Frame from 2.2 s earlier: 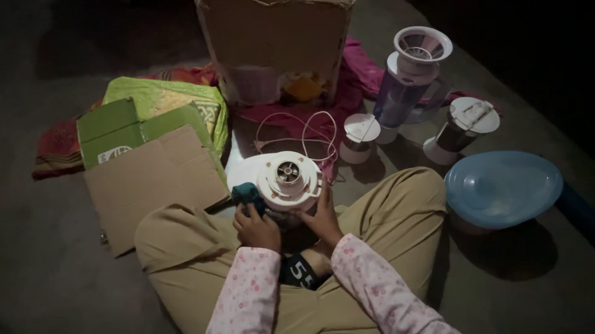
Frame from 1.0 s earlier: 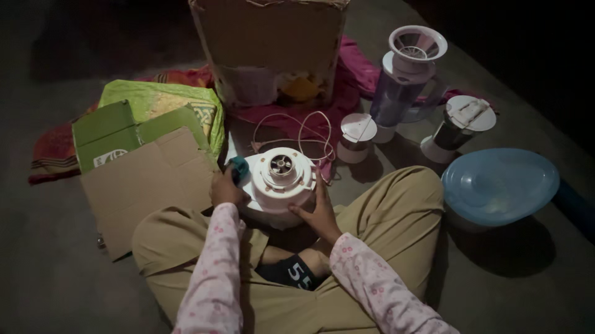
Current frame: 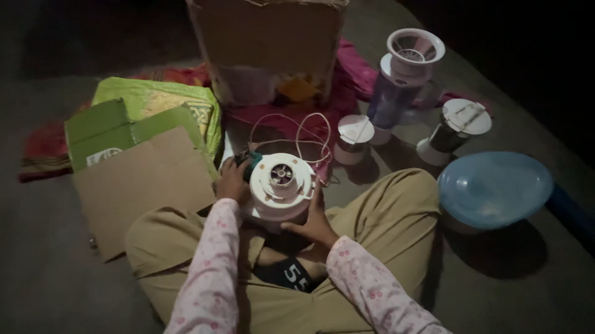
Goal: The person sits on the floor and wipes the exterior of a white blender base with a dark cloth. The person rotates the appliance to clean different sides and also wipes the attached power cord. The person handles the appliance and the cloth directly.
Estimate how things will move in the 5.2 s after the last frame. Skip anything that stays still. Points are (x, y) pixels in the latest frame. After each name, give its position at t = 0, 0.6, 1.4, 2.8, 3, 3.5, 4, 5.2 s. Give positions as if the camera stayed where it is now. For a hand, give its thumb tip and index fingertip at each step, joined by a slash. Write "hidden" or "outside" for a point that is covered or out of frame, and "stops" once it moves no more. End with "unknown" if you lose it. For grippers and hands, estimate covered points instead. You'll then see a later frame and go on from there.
dark teal cloth: (247, 162) (233, 181) (240, 211) (262, 224) (255, 219) (253, 221) (247, 214) (263, 224)
left hand: (246, 179)/(249, 160) (244, 199)/(231, 182) (260, 222)/(236, 213) (275, 227)/(271, 229) (267, 222)/(264, 226) (272, 224)/(268, 225) (265, 221)/(260, 217) (271, 225)/(266, 225)
right hand: (283, 227)/(321, 178) (283, 230)/(322, 182) (282, 227)/(322, 181) (296, 221)/(319, 180) stops

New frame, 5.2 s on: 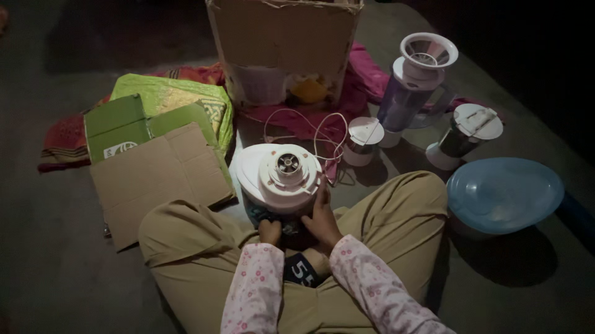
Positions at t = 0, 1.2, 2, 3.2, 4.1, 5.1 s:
white blender base: (280, 180) (279, 180) (279, 179) (272, 175) (269, 177) (267, 176)
dark teal cloth: (270, 219) (259, 207) (291, 224) (320, 189) (312, 181) (308, 192)
left hand: (277, 220)/(272, 220) (273, 216)/(257, 207) (284, 216)/(285, 221) (311, 183)/(252, 187) (281, 204)/(241, 175) (279, 203)/(238, 175)
right hand: (303, 218)/(327, 177) (303, 216)/(327, 176) (286, 223)/(304, 198) (315, 199)/(318, 196) (311, 191)/(314, 180) (310, 207)/(312, 184)

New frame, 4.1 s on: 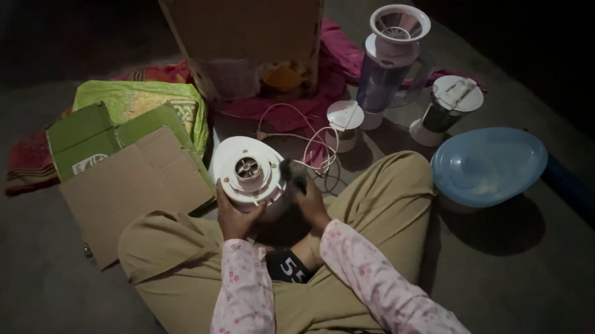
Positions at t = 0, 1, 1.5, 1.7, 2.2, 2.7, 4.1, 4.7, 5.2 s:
dark teal cloth: (294, 176) (290, 189) (293, 182) (292, 191) (290, 185) (294, 178) (285, 186) (289, 184) (289, 180)
right hand: (294, 186)/(297, 175) (293, 204)/(293, 180) (294, 194)/(296, 172) (291, 205)/(297, 181) (294, 198)/(290, 176) (295, 197)/(287, 174) (288, 197)/(282, 183) (291, 203)/(281, 182) (287, 194)/(284, 173)

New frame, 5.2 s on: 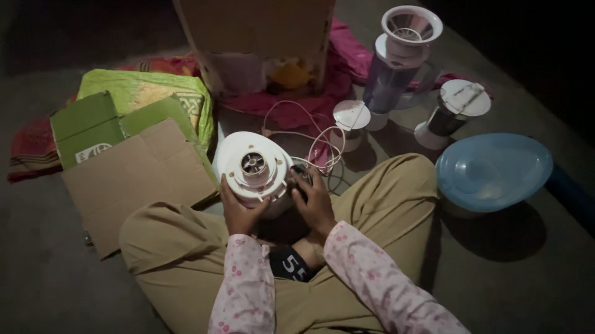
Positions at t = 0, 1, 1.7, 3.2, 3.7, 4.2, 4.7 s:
dark teal cloth: (297, 177) (295, 189) (298, 176) (299, 175) (297, 177) (295, 181) (288, 187)
left hand: (268, 199)/(223, 174) (269, 200)/(223, 173) (260, 202)/(220, 171) (252, 194)/(227, 183) (244, 194)/(225, 175) (270, 194)/(220, 176) (266, 190)/(218, 170)
right hand: (295, 191)/(293, 170) (295, 199)/(289, 179) (302, 184)/(295, 170) (297, 180)/(297, 163) (296, 187)/(301, 167) (287, 196)/(295, 175) (286, 202)/(287, 182)

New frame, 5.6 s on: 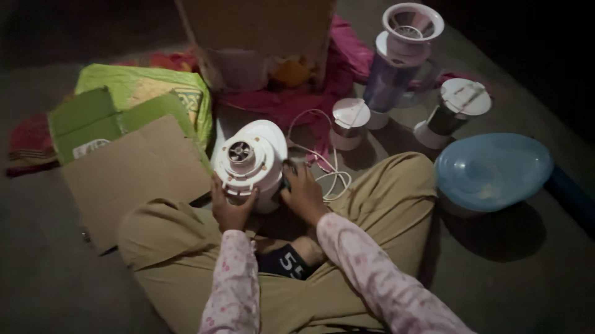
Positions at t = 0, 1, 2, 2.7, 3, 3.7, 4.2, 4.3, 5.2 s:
dark teal cloth: (286, 175) (287, 148) (288, 156) (289, 141) (292, 148) (317, 172) (293, 189) (298, 182) (295, 178)
white power cord: (322, 161) (322, 161) (322, 161) (322, 161) (322, 161) (322, 161) (322, 161) (322, 161) (308, 156)
left hand: (256, 189)/(214, 172) (250, 190)/(212, 165) (244, 189)/(213, 162) (245, 191)/(211, 169) (250, 190)/(215, 185) (251, 190)/(243, 198) (232, 182)/(222, 200) (227, 180)/(216, 190) (293, 213)/(290, 202)
right hand: (284, 190)/(285, 165) (289, 167)/(283, 150) (296, 177)/(284, 153) (291, 157)/(285, 145) (298, 170)/(290, 148) (325, 159)/(325, 162) (291, 181)/(289, 177) (299, 173)/(300, 166) (308, 171)/(306, 161)

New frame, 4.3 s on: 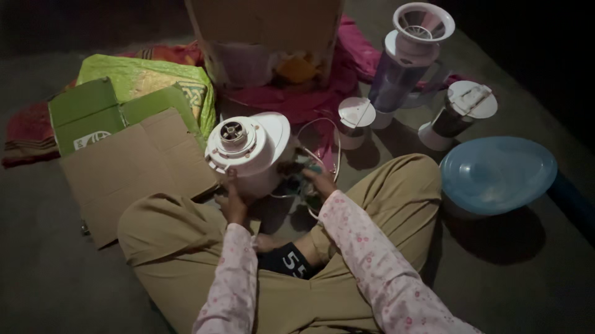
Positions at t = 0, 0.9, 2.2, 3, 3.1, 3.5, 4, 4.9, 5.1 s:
dark teal cloth: (303, 178) (301, 175) (294, 217) (308, 184) (309, 173) (347, 147) (485, 72) (365, 170) (335, 177)
white power cord: (325, 162) (319, 151) (305, 166) (293, 152) (301, 142) (312, 146) (367, 135) (337, 189) (330, 211)
left hand: (233, 173)/(220, 183) (297, 210)/(294, 198) (266, 189)/(261, 171) (281, 195)/(274, 189) (285, 199)/(280, 182) (291, 207)/(290, 192) (289, 204)/(281, 193) (277, 193)/(273, 188) (271, 189)/(268, 188)
right hand: (305, 169)/(306, 162) (313, 167)/(312, 157) (288, 198)/(289, 170) (299, 174)/(319, 136) (315, 154)/(330, 143) (356, 119)/(358, 115) (488, 39)/(519, 30) (365, 148)/(391, 137) (365, 158)/(365, 165)

